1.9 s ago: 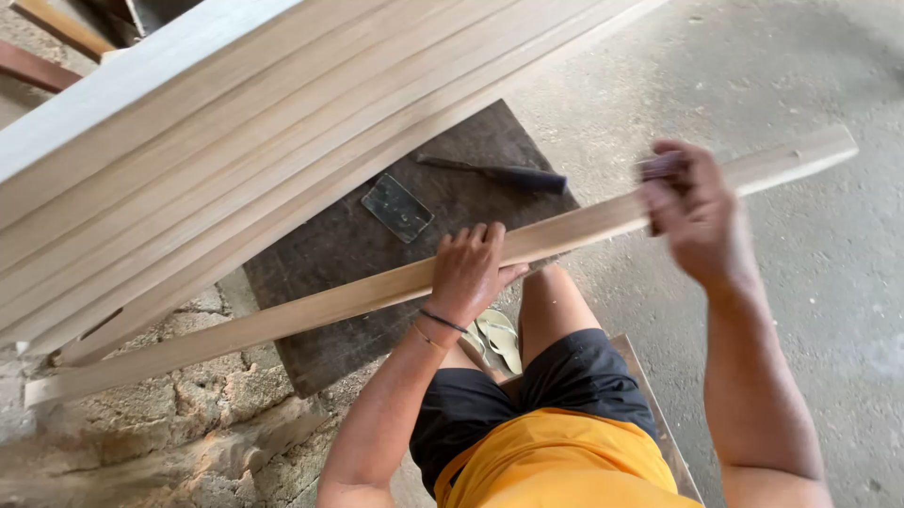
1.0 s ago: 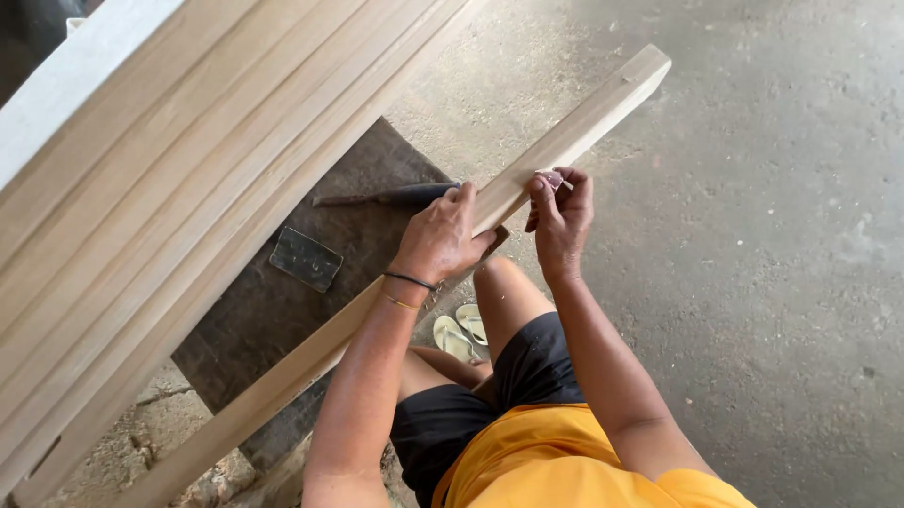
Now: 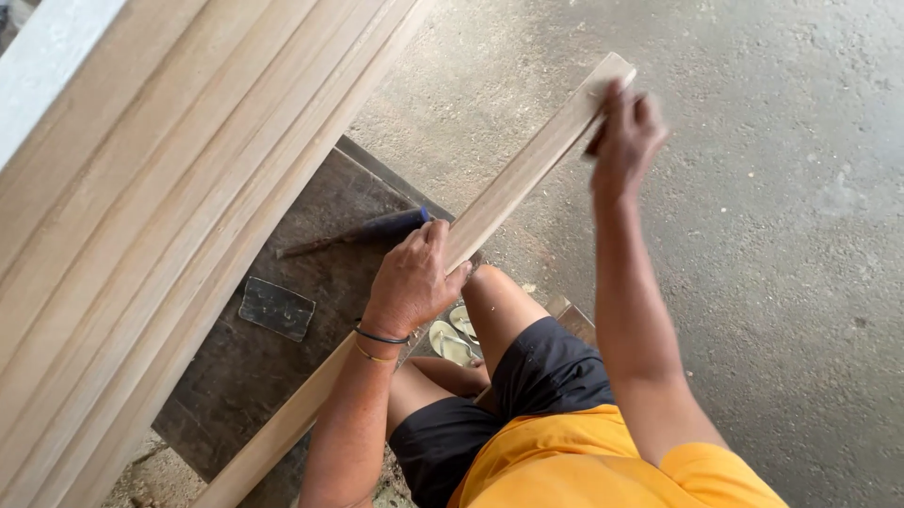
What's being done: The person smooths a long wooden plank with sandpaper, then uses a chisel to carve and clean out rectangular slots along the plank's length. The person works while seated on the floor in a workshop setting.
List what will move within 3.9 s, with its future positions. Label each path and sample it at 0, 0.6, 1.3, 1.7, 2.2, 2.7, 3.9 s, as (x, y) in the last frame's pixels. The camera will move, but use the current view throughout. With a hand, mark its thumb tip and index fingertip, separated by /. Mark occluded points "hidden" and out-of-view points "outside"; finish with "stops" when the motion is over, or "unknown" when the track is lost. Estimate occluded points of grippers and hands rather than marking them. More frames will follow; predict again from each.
folded piece of sandpaper: (597, 130) (575, 146) (543, 181) (541, 188) (566, 161) (610, 111) (569, 161)
right hand: (619, 87)/(608, 107) (592, 103)/(587, 138) (568, 137)/(555, 173) (560, 149)/(548, 181) (589, 124)/(564, 157) (637, 62)/(617, 100) (589, 119)/(580, 158)

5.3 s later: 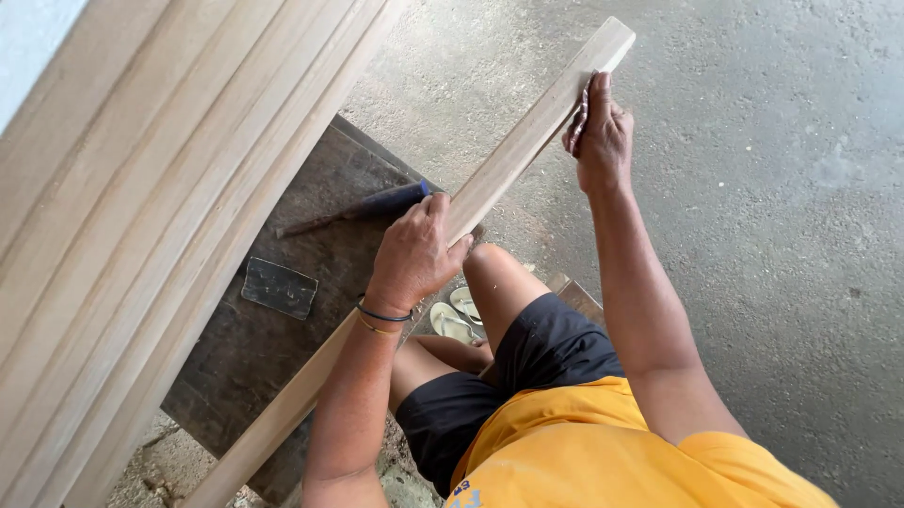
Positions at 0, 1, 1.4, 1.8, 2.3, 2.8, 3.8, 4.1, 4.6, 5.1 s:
folded piece of sandpaper: (576, 124) (569, 135) (530, 192) (541, 177) (534, 180) (526, 179) (539, 174) (540, 177) (531, 192) (500, 231)
right hand: (600, 79)/(576, 121) (587, 82)/(579, 134) (541, 136)/(532, 182) (548, 127)/(535, 173) (543, 127)/(533, 168) (532, 145)/(530, 183) (535, 128)/(536, 170) (543, 130)/(537, 176) (536, 149)/(535, 189) (481, 198)/(495, 224)

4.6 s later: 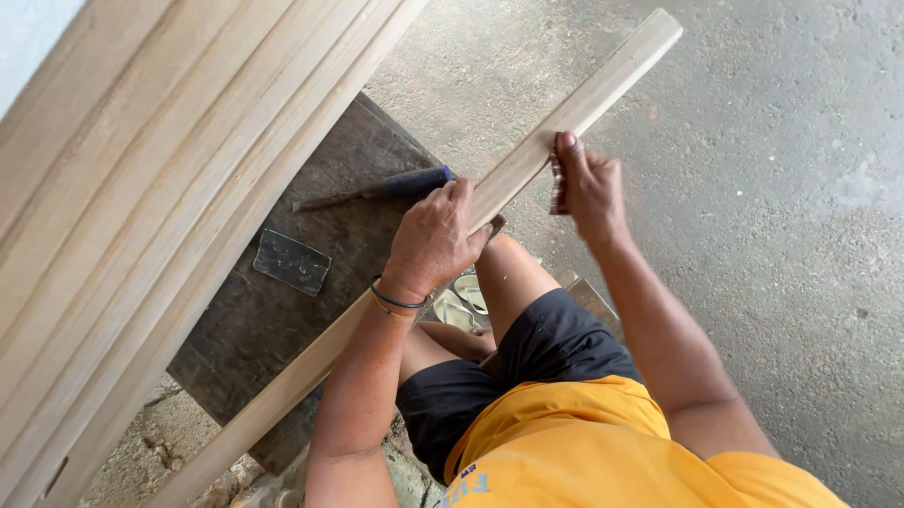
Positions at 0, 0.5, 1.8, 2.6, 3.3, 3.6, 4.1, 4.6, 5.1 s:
long wooden plank: (362, 312) (365, 317) (366, 316) (360, 325) (357, 327) (357, 326) (354, 330) (351, 328) (363, 319)
folded piece of sandpaper: (557, 185) (521, 222) (530, 166) (400, 293) (374, 323) (370, 319) (445, 257) (486, 211) (600, 134)
left hand: (489, 227)/(470, 201) (492, 230)/(464, 200) (393, 325)/(342, 335) (389, 333)/(341, 332) (385, 336)/(341, 329) (385, 336)/(343, 331) (382, 335)/(333, 344) (383, 337)/(334, 340) (382, 334)/(334, 328)
right hand: (567, 141)/(561, 183) (504, 187)/(516, 215) (521, 197)/(525, 189) (394, 314)/(404, 305) (369, 337)/(377, 317) (375, 338)/(382, 323) (438, 283)/(435, 273) (474, 236)/(495, 223) (547, 180)/(546, 172)

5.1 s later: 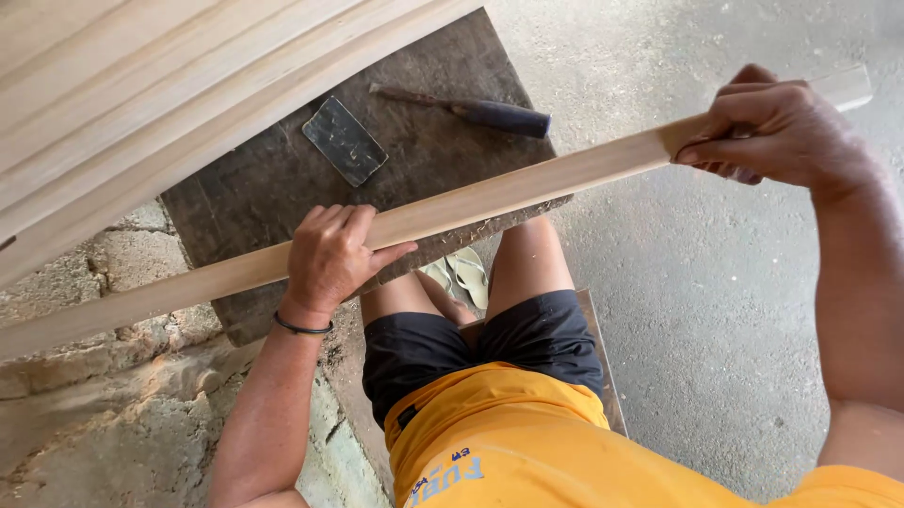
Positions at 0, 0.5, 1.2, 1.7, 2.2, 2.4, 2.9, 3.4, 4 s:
long wooden plank: (403, 224) (381, 231) (385, 230) (387, 228) (409, 225) (416, 225) (408, 223) (450, 230) (415, 222)
folded piece of sandpaper: (727, 141) (419, 228) (475, 205) hidden hidden hidden hidden (809, 123) hidden
left hand: (414, 247)/(370, 220) (412, 249)/(369, 221) (414, 250)/(361, 237) (415, 252)/(366, 228) (419, 248)/(363, 232) (422, 250)/(367, 226) (421, 249)/(373, 222) (439, 270)/(421, 211) (532, 218)/(526, 149)
right hand: (647, 166)/(650, 158) (396, 254)/(419, 237) (451, 218)/(463, 214) (549, 180)/(547, 172) (714, 110)/(694, 109) (708, 124)/(696, 125) (796, 61)/(786, 46) (809, 139)/(832, 99) (599, 181)/(659, 142)

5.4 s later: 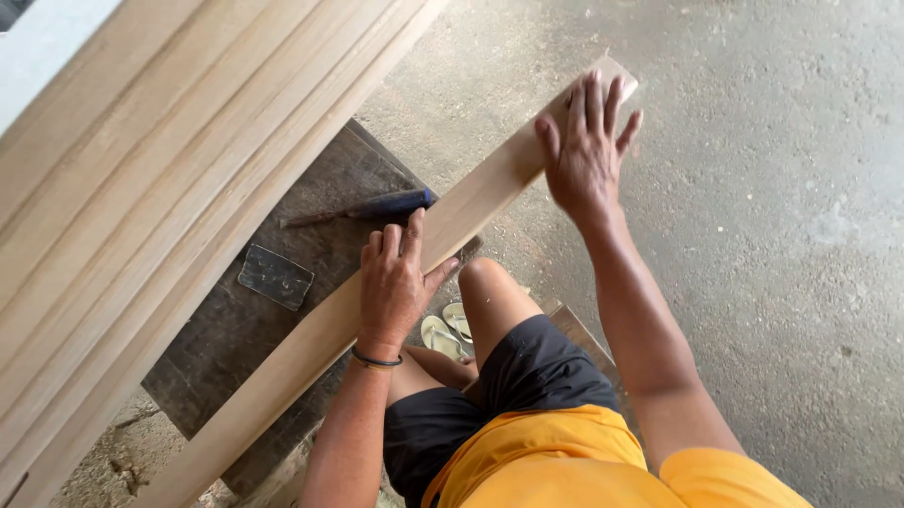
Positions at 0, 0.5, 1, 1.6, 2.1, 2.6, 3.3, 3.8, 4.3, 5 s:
long wooden plank: (346, 310) (345, 310) (345, 310) (346, 311) (347, 311) (346, 318) (344, 315) (344, 312) (345, 315) (333, 331)
folded piece of sandpaper: (572, 99) hidden hidden hidden (510, 177) (537, 162) (574, 142) (582, 127) (612, 96) (550, 145)
left hand: (458, 259)/(418, 211) (456, 261)/(418, 211) (456, 260)/(416, 211) (462, 258)/(419, 213) (458, 269)/(420, 216) (457, 267)/(418, 214) (454, 268)/(417, 215) (455, 267)/(417, 215) (455, 265)/(419, 214) (437, 282)/(404, 229)
right hand: (545, 117)/(585, 78) (570, 86)/(594, 54) (574, 86)/(597, 51) (457, 229)/(481, 172) (483, 222)/(521, 166) (551, 139)/(602, 115) (539, 153)/(584, 133) (551, 140)/(598, 115) (596, 110)/(638, 84) (537, 163)/(565, 126)

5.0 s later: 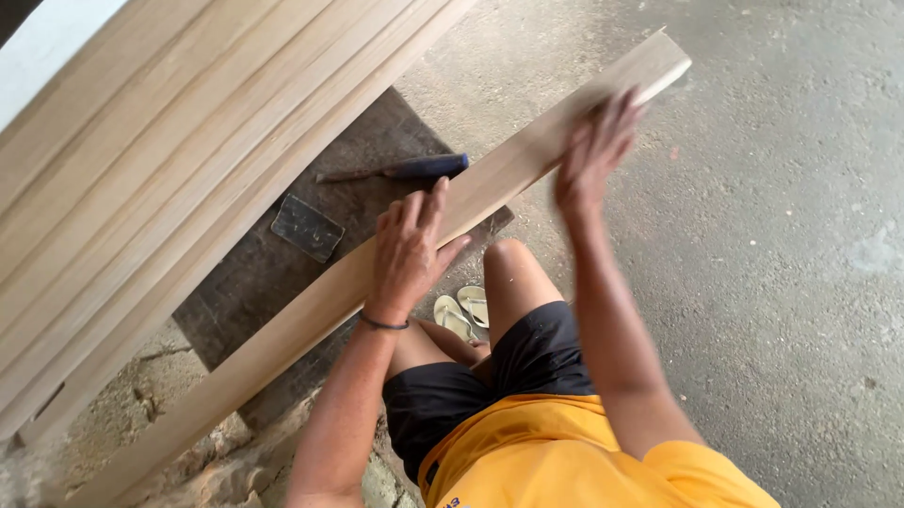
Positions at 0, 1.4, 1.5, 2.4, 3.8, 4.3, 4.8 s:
long wooden plank: (362, 271) (381, 250) (378, 246) (397, 231) (366, 258) (399, 228) (407, 222)
folded piece of sandpaper: (600, 110) (596, 100) (594, 100) (503, 162) (450, 206) (573, 111) (554, 126)
left hand: (468, 238)/(443, 178) (427, 261)/(383, 210) (414, 266)/(359, 220) (379, 238)/(350, 238) (349, 243)/(346, 250) (346, 241)/(353, 242) (351, 236)/(353, 234)
right hand: (584, 128)/(619, 92) (590, 116)/(581, 107) (593, 123)/(583, 107) (497, 188)/(511, 177) (449, 223)/(466, 215) (561, 131)/(558, 131) (539, 145)/(554, 134)

